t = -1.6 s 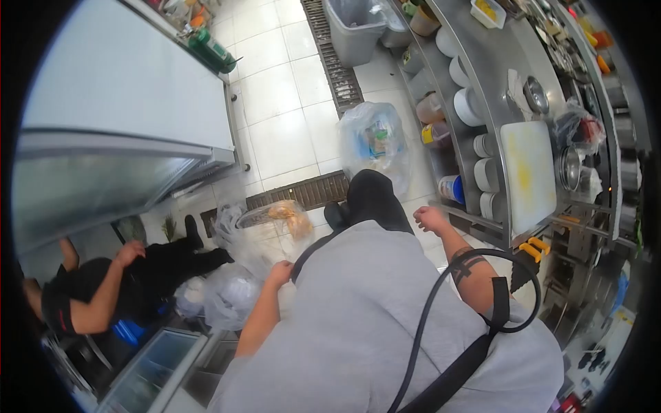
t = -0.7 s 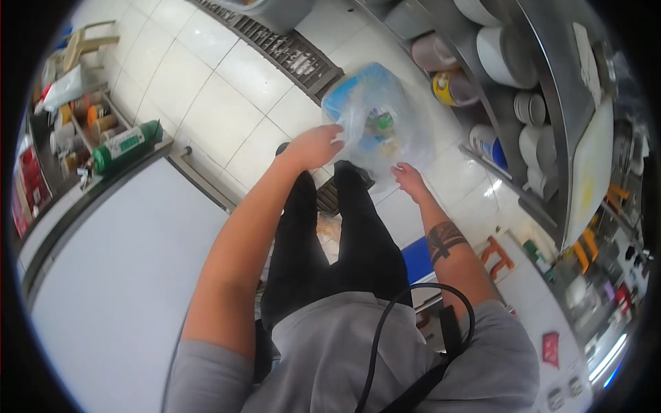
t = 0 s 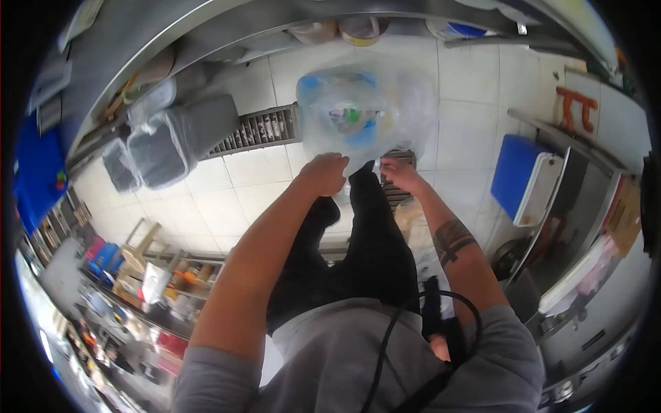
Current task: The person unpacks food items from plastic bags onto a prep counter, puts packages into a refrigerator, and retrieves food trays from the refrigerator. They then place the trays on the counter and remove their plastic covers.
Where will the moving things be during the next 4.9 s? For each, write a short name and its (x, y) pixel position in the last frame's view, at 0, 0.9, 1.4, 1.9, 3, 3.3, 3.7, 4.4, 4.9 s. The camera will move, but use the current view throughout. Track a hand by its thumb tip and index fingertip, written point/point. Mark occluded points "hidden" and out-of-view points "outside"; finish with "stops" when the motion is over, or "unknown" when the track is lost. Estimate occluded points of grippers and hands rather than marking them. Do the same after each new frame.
large translucent plastic bag: (368, 114) (351, 117) (347, 102) (341, 117) stops
clear bag of mushrooms and green packets: (351, 117) (351, 117) (351, 117) (335, 112) (429, 339) outside (454, 406) hidden hidden
left hand: (342, 179)/(344, 161) (317, 129)/(311, 123) (286, 94)/(308, 78) (326, 105)/(327, 91) (390, 367)/(440, 381) unknown
right hand: (380, 170)/(381, 163) (355, 131)/(372, 131) (342, 111)/(364, 115) (336, 121)/(357, 113) (378, 354)/(461, 349) outside/(452, 411) outside unknown

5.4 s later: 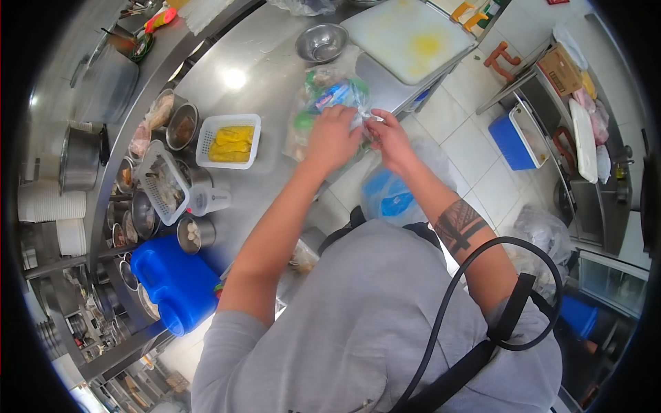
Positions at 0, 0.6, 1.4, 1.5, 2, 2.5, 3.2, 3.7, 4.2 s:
clear bag of mushrooms and green packets: (328, 112) (323, 113) (315, 114) (316, 112) (315, 116) (313, 116) (312, 122) (318, 114) (315, 115)
blue and clear food packet: (335, 97) (331, 98) (323, 100) (322, 99) (323, 102) (318, 104) (314, 106) (311, 101) (312, 97)
left hand: (359, 129)/(354, 110) (323, 128)/(327, 119) (340, 130)/(343, 122) (340, 120)/(339, 114) (309, 111)/(311, 108) (321, 149)/(319, 138) (279, 131)/(275, 121) (292, 125)/(283, 96) (292, 129)/(286, 98)
right hand: (371, 122)/(368, 116) (361, 122)/(360, 123) (344, 136)/(347, 133) (344, 132)/(346, 131) (338, 131)/(340, 133) (368, 109)/(358, 109) (333, 103)/(332, 81) (304, 118)/(333, 77) (316, 94)/(326, 81)

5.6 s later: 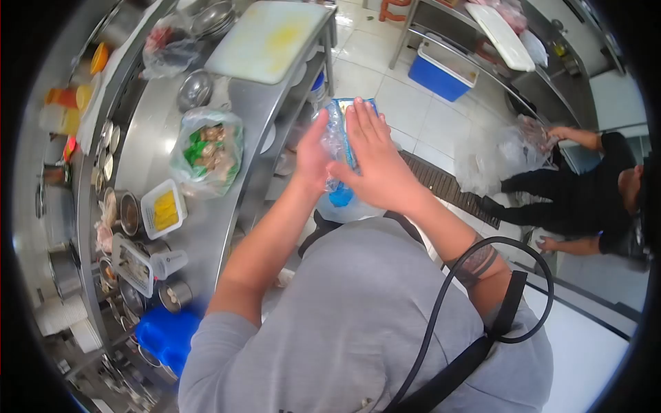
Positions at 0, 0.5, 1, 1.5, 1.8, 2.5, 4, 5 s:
blue and clear food packet: (345, 139) (460, 152) (489, 160) (502, 118) (497, 95) (452, 95) (416, 168) (427, 195)
left hand: (325, 109)/(364, 105) (466, 109)/(481, 121) (501, 161)/(493, 145) (512, 103)/(504, 102) (510, 75)/(507, 89) (471, 72)/(442, 75) (367, 163)/(353, 158) (340, 247)/(340, 239)
right hand: (336, 163)/(357, 106) (491, 151)/(476, 138) (507, 159)/(507, 152) (514, 118)/(520, 113) (520, 94)/(518, 87) (473, 64)/(456, 76) (424, 161)/(412, 161) (445, 189)/(428, 185)

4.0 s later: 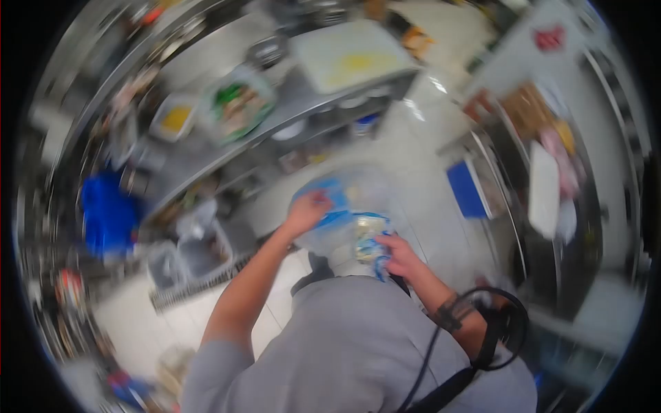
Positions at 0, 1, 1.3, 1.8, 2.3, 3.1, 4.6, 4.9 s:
large translucent plastic bag: (346, 201) (346, 201) (346, 201) (346, 201) (346, 201) (336, 202) (334, 204) (329, 209)
blue and clear food packet: (372, 242) (363, 271) (347, 264) (319, 216) (299, 86) (291, 88) stops
left hand: (329, 205)/(325, 194) (270, 253)/(276, 247) (307, 248)/(307, 235) (328, 224)/(325, 199) (293, 96)/(301, 74) (297, 226)/(302, 225) (347, 165)/(349, 163) (320, 186)/(319, 182)
right hand: (375, 239)/(367, 232) (374, 274)/(365, 261) (356, 261)/(350, 253) (343, 215)/(321, 213) (305, 182)/(300, 184) (329, 228)/(327, 231) (367, 192)/(370, 195) (357, 216)/(356, 223)

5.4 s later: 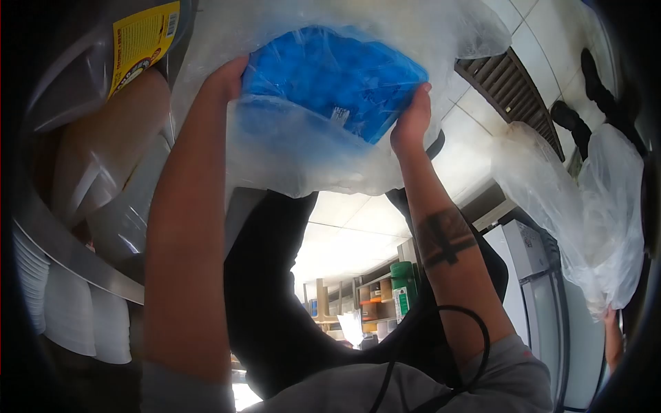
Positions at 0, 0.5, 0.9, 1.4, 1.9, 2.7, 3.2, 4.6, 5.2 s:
large translucent plastic bag: (330, 114) (330, 114) (330, 114) (330, 114) (330, 114) (330, 114) (330, 114) (330, 114) (600, 73)
wrapped blue egg tray stack: (330, 88) (330, 86) (342, 99) (537, 325) hidden hidden hidden hidden hidden
right hand: (428, 86)/(409, 81) (395, 82)/(379, 75) unknown

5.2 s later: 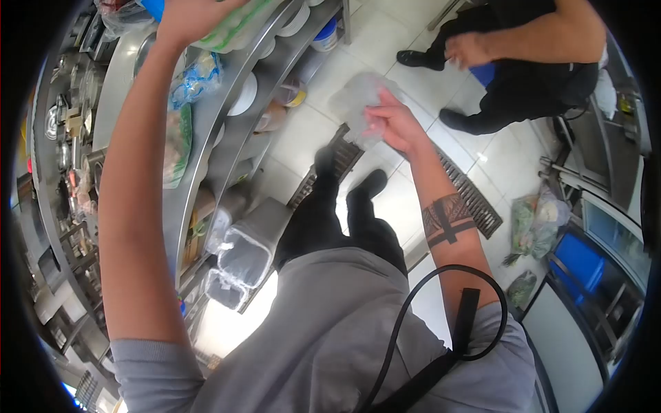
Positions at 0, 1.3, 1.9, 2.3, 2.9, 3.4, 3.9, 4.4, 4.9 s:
large translucent plastic bag: (364, 106) (337, 131) (345, 113) (361, 101) (360, 97) (358, 100) (364, 104) (370, 108) (361, 102)
wrapped blue egg tray stack: (212, 19) (215, 34) (215, 34) (215, 34) (215, 34) (215, 34) (215, 34) (215, 34) hidden
left hand: outside (354, 72)/(354, 84) (333, 60)/(339, 44) (352, 48)/(348, 35) (348, 38)/(338, 18) (354, 55)/(353, 55) (360, 67)/(359, 68) (359, 67)/(362, 68) (353, 60)/(356, 61)
right hand: (371, 107)/(368, 90) (359, 114)/(388, 103) (415, 63)/(415, 74) (411, 52)/(413, 57) (396, 50)/(401, 62) (386, 43)/(391, 55) (421, 87)/(412, 78) (411, 92)/(419, 94) (354, 105)/(356, 95)

